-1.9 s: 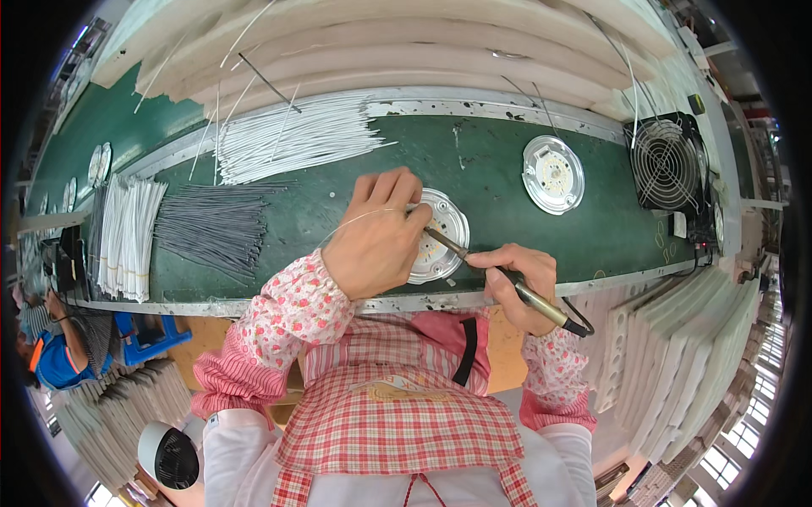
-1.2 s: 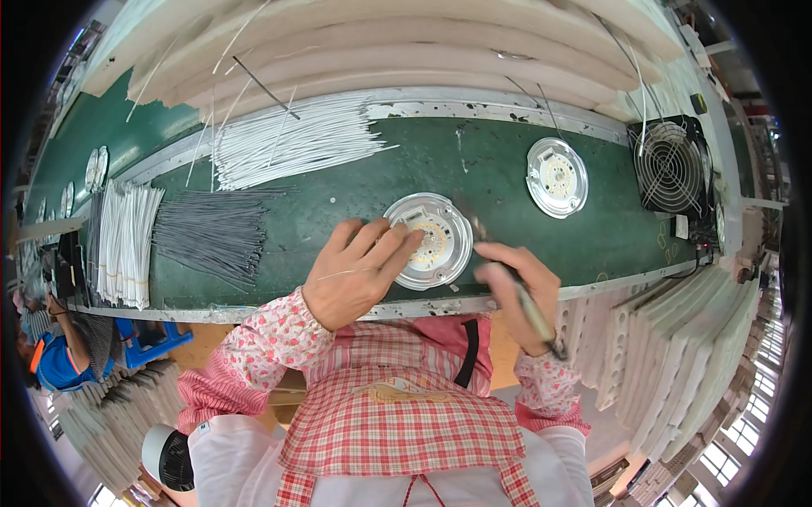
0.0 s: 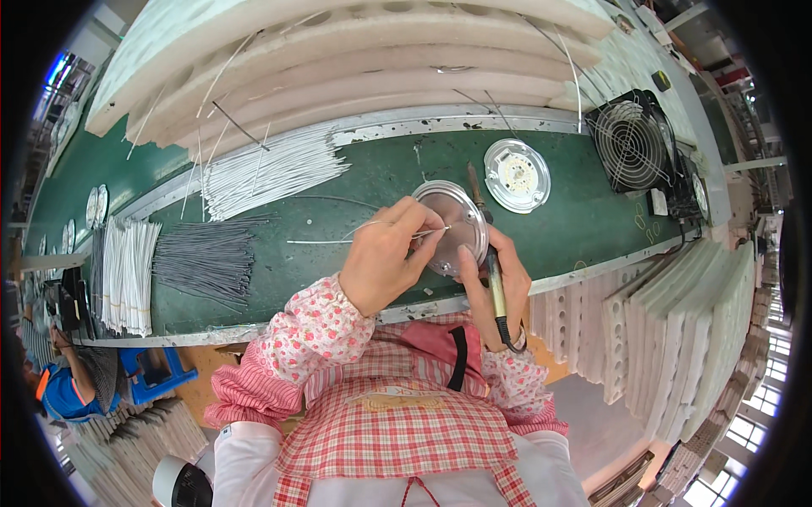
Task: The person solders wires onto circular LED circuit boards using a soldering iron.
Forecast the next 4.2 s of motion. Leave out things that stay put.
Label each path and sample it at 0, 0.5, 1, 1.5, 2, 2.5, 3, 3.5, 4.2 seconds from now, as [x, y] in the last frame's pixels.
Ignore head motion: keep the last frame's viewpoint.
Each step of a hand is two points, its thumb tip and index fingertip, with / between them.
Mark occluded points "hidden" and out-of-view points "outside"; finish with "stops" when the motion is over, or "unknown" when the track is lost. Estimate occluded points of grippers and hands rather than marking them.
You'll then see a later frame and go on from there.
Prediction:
soldering iron: [490, 253] [467, 237] [457, 223] [456, 236] [481, 297] [489, 283] [485, 286] [447, 240] [520, 210]
round LED circuit board: [448, 228] [434, 241] [420, 237] [406, 250] [406, 250] [406, 250] [406, 250] [407, 248] outside
thin silver solder wire: [370, 223] [349, 226] [340, 230] [330, 235] [345, 245] [353, 247] [328, 289] [320, 230] hidden
white wire: [349, 241] [324, 256] [315, 259] [305, 247] [306, 247] [306, 247] [306, 247] [287, 244] hidden
left hand: [435, 237]/[436, 227] [411, 246]/[413, 234] [424, 239]/[405, 235] [403, 243]/[385, 214] [388, 254]/[389, 239] [393, 257]/[398, 238] [370, 280]/[393, 243] [377, 243]/[391, 210] outside
right hand: [461, 255]/[474, 227] [417, 299]/[450, 195] [389, 278]/[450, 195] [415, 264]/[447, 212] [462, 291]/[447, 277] [474, 274]/[453, 265] [483, 272]/[460, 265] [401, 294]/[438, 211] [488, 226]/[528, 187]

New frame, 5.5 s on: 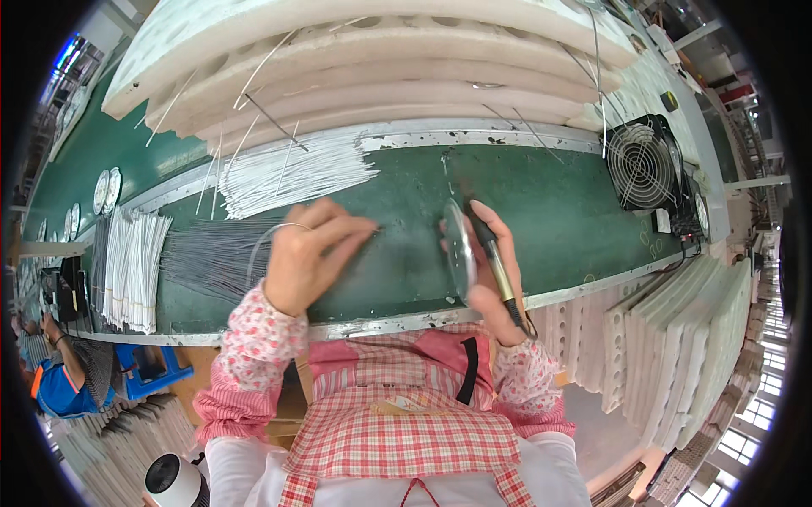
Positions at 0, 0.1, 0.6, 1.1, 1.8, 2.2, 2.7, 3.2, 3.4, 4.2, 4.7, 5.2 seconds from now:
soldering iron: [487, 243] [493, 255] [487, 254] [492, 264] [470, 248] [457, 284] [520, 304] [520, 296] [527, 285] [519, 289] [479, 281] [492, 326]
round LED circuit board: [459, 250] [460, 252] [455, 270] [464, 285] [444, 253] [451, 257] [451, 257] [451, 257] [451, 257] [451, 257] [440, 257] [425, 257]
thin silver solder wire: [273, 229] [316, 238] [343, 261] [349, 247] [369, 273] [379, 287] [345, 261] [359, 260] [361, 261] [364, 279] [360, 260] [357, 275]
dark gray wire: [381, 228] [428, 248] [447, 269] hidden hidden hidden [350, 231] [350, 231] [350, 231] [350, 231] [335, 243] [342, 235]
left hand: [348, 239]/[357, 226] [406, 255]/[415, 242] [427, 270]/[436, 261] [427, 281]/[431, 273] [442, 246]/[418, 225] [431, 306]/[427, 301] [424, 273]/[411, 286] [436, 278]/[430, 280] [437, 278]/[431, 278] [411, 278]/[439, 252] [403, 268]/[428, 245] [418, 289]/[416, 285]
right hand: [455, 297]/[479, 202] [493, 280]/[468, 203] [436, 330]/[477, 221] [424, 342]/[481, 235] [413, 289]/[470, 222] [433, 315]/[449, 302] [505, 298]/[503, 281] [506, 288]/[498, 280] [512, 274]/[502, 270] [510, 279]/[499, 273] [450, 286]/[479, 242] [485, 316]/[481, 302]

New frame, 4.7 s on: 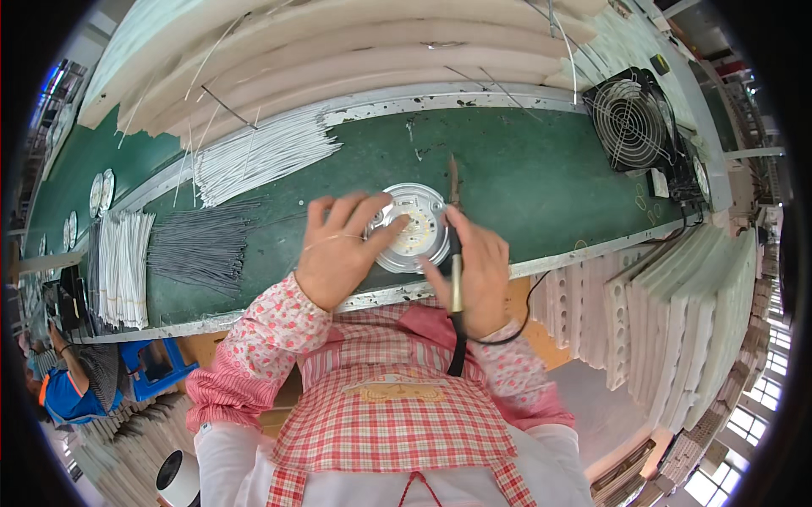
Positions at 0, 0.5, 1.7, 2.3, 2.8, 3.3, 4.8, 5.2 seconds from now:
soldering iron: [455, 251] [472, 300] [464, 294] [469, 289] [463, 223] [510, 231] [426, 290] [421, 288]
round LED circuit board: [411, 228] [396, 229] [396, 229] [396, 229] [414, 234] [429, 221] [363, 207] [363, 207]
thin silver solder wire: [330, 237] [328, 253] [314, 226] [319, 219] [301, 182] [292, 200] [303, 249] [297, 215]
left hand: [375, 242]/[399, 217] [392, 263]/[389, 259] [384, 241]/[384, 230] [388, 238]/[379, 237] [369, 210]/[384, 194] [372, 226]/[387, 216] [364, 250]/[358, 250] [361, 228]/[359, 218]
right hand: [427, 259]/[451, 210] [464, 289]/[459, 274] [454, 290]/[446, 276] [438, 289]/[447, 255] [405, 273]/[457, 191] [463, 265]/[499, 187] [416, 288]/[408, 267] [408, 282]/[400, 262]

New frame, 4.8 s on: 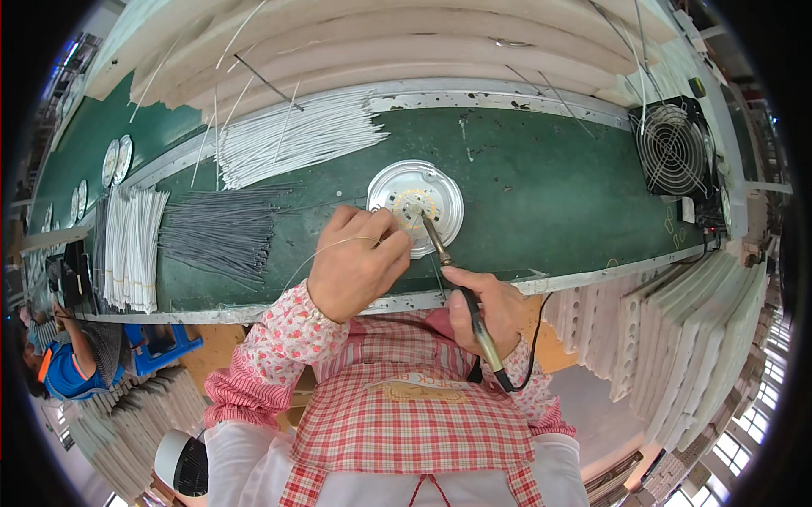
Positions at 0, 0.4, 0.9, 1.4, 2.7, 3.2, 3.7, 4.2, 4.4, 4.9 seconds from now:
soldering iron: [466, 297] [460, 295] [476, 282] [488, 218] hidden [531, 231] [482, 220] [541, 270] [533, 276] [522, 275]
round LED circuit board: [415, 208] [415, 208] [415, 208] [448, 217] hidden [486, 256] [445, 237] [450, 220] stops
thin silver solder wire: [336, 242] [332, 205] [323, 195] [300, 131] [383, 209] [372, 222] [355, 217] [340, 212] [351, 210] [368, 198]
dark gray wire: [436, 276] [436, 276] [436, 276] hidden hidden [465, 304] [487, 292] [508, 280] stops
white wire: hidden hidden hidden [361, 143] [433, 254] [406, 245] [328, 254] [331, 217] stops
left hand: [402, 249]/[397, 249] [401, 224]/[400, 214] [403, 210]/[399, 208] [359, 147]/[357, 132] [478, 258]/[485, 241] [460, 258]/[473, 241] [446, 232]/[434, 218] [418, 222]/[407, 224] [428, 232]/[419, 233] [441, 231]/[435, 226]
right hand: [454, 293]/[449, 272] [447, 287]/[441, 265] [442, 283]/[456, 246] [431, 258]/[480, 186] unknown

